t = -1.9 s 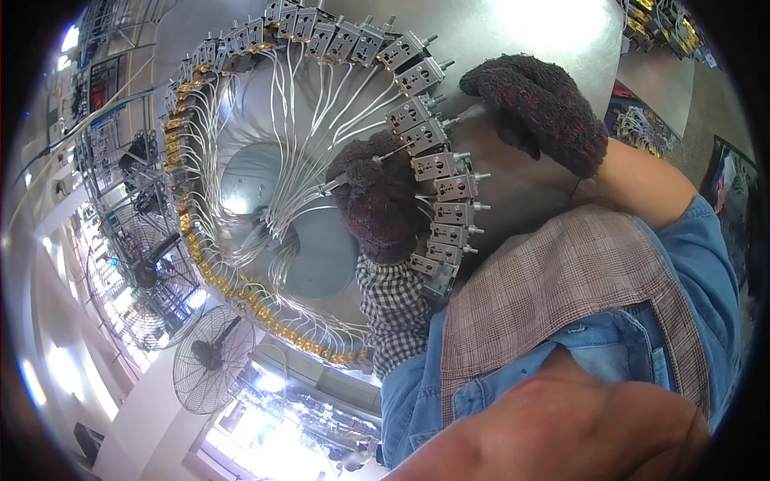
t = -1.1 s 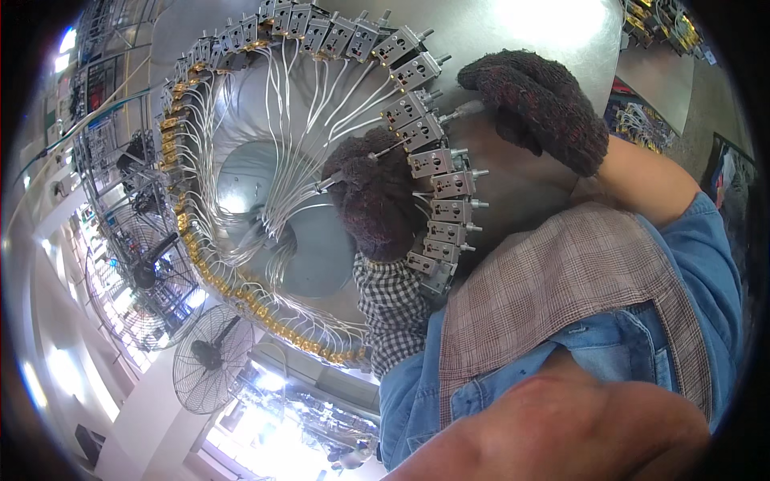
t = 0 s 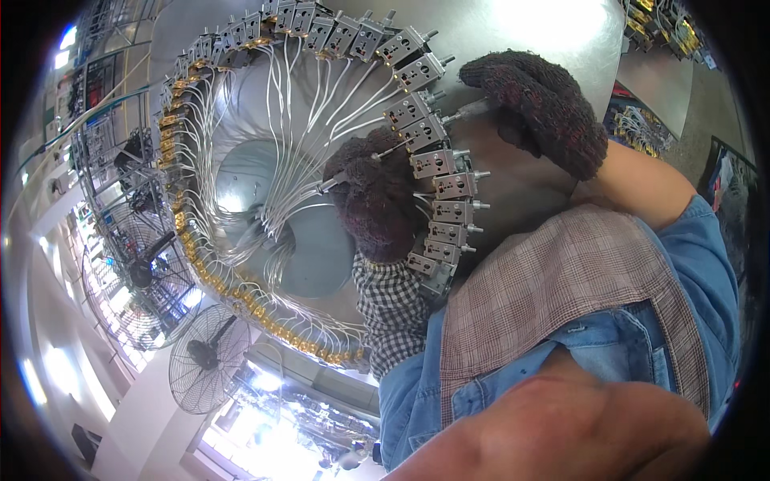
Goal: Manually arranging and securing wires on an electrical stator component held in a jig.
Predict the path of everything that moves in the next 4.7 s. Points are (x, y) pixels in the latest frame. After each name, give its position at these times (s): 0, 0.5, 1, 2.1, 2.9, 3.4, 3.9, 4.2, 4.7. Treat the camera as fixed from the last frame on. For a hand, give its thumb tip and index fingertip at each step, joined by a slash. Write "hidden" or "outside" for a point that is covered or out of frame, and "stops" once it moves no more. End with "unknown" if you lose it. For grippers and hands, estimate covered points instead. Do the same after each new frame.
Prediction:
thin metal screwdriver: (357, 167) (353, 169) (356, 170) (343, 212) (355, 178) (354, 173) stops
gray-handled adjusting driver: (478, 108) (476, 110) (474, 106) (507, 104) (486, 131) (479, 130) stops
left hand: (351, 171)/(366, 146) (343, 168)/(361, 146) (345, 172)/(355, 148) (351, 202)/(347, 174) (350, 179)/(353, 148) (351, 174)/(358, 145) (352, 169)/(356, 143) stops
right hand: (497, 83)/(471, 72) (499, 87)/(472, 60) (491, 77)/(473, 72) (533, 96)/(505, 66) (511, 123)/(489, 93) (506, 128)/(486, 90) (509, 112)/(481, 92) (502, 117)/(475, 103) (506, 105)/(476, 94)

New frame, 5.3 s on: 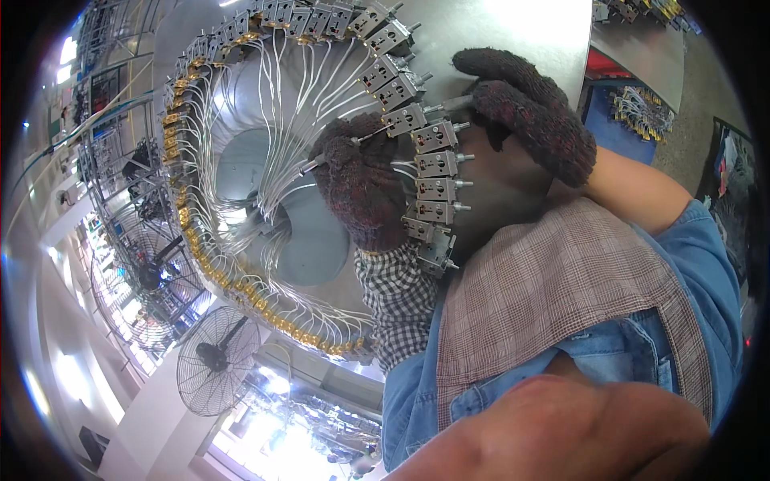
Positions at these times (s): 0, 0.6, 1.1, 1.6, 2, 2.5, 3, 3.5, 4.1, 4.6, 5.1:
thin metal screwdriver: (340, 148) (341, 146) (340, 147) (320, 215) (332, 200) (357, 163) (359, 163) (360, 153) stops
gray-handled adjusting driver: (461, 102) (460, 102) (459, 102) (476, 98) (499, 118) (485, 119) (482, 111) (488, 107) (482, 115) stops
left hand: (338, 147)/(341, 122) (338, 141)/(347, 120) (336, 142)/(344, 123) (327, 173)/(319, 154) (324, 198)/(325, 176) (351, 164)/(359, 141) (356, 159)/(360, 138) (375, 145)/(369, 126) (364, 144)/(365, 133) stops
right hand: (484, 87)/(463, 68) (488, 84)/(463, 72) (486, 84)/(460, 78) (501, 83)/(477, 66) (526, 102)/(500, 83) (512, 104)/(489, 88) (511, 89)/(482, 78) (515, 85)/(488, 76) (506, 112)/(483, 87) (512, 94)/(487, 82) (511, 89)/(484, 83)

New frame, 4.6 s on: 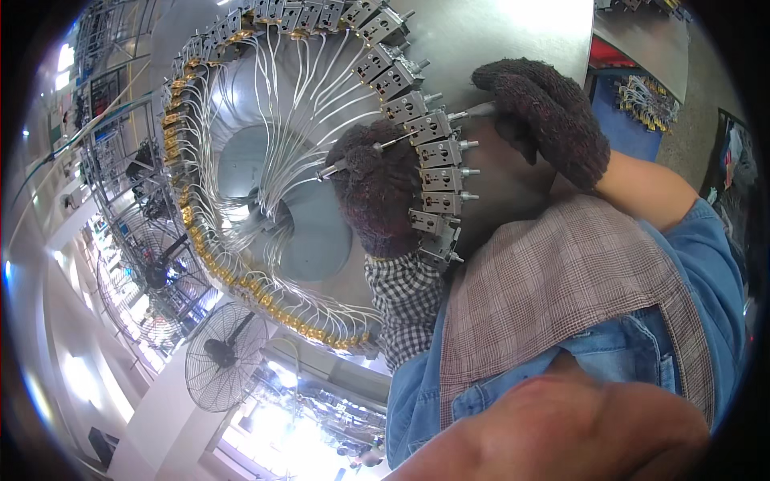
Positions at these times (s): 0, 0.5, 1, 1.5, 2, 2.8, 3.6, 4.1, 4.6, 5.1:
thin metal screwdriver: (362, 154) (361, 152) (361, 153) (359, 156) (361, 154) (372, 173) (374, 163) (375, 162) (378, 159) (377, 156)
gray-handled adjusting driver: (482, 109) (485, 109) (483, 113) (480, 112) (481, 110) (507, 138) (506, 141) (504, 137) (506, 134) (507, 130)
left hand: (360, 149)/(365, 131) (364, 148)/(369, 134) (355, 143)/(370, 131) (362, 147)/(365, 131) (354, 152)/(371, 133) (370, 168)/(384, 154) (366, 163)/(379, 138) (367, 160)/(379, 134) stops
right hand: (513, 90)/(487, 78) (512, 86)/(485, 79) (511, 99)/(485, 77) (510, 105)/(482, 89) (507, 85)/(481, 71) (536, 125)/(513, 89) (541, 142)/(520, 97) (536, 138)/(512, 102) (545, 126)/(520, 98) (541, 114)/(511, 95)

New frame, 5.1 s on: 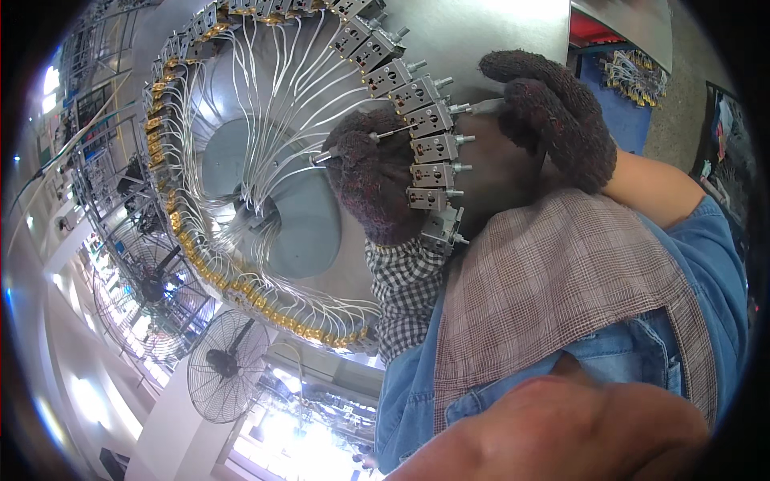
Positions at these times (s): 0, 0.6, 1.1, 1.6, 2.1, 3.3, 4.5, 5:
thin metal screwdriver: (360, 143) (361, 142) (361, 143) (360, 141) (361, 144) (347, 162) (243, 208) (233, 207)
gray-handled adjusting driver: (488, 106) (491, 105) (487, 104) (490, 103) (486, 106) (430, 171) hidden (227, 7)
ring assembly of wired metal components: (255, 210) (255, 210) (255, 210) (255, 210) (255, 210) (255, 210) (249, 195) (219, 187)
left hand: (351, 142)/(362, 122) (356, 139)/(365, 118) (354, 140)/(365, 115) (355, 140)/(370, 114) (349, 145)/(363, 121) (339, 155)/(349, 139) (258, 194)/(257, 201) (254, 198)/(240, 179)
right hand: (522, 86)/(491, 71) (518, 103)/(495, 71) (521, 77)/(489, 70) (525, 97)/(497, 60) (517, 78)/(487, 67) (458, 161)/(417, 118) (366, 49)/(326, 42) outside

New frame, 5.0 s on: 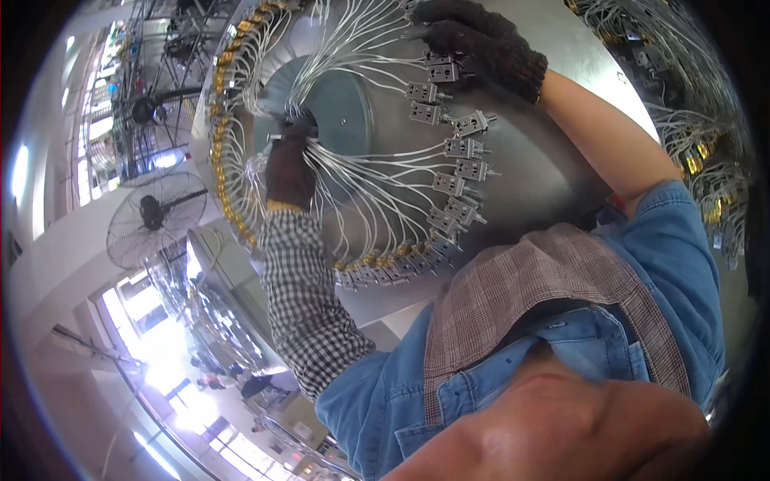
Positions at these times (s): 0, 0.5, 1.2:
thin metal screwdriver: (290, 139) (368, 85) (400, 75)
gray-handled adjusting driver: (417, 30) (452, 13) (460, 75)
left hand: (308, 146)/(310, 126) (370, 89)/(380, 73) (414, 70)/(438, 58)
right hand: (439, 26)/(428, 16) (470, 17)/(462, 4) (484, 88)/(482, 67)

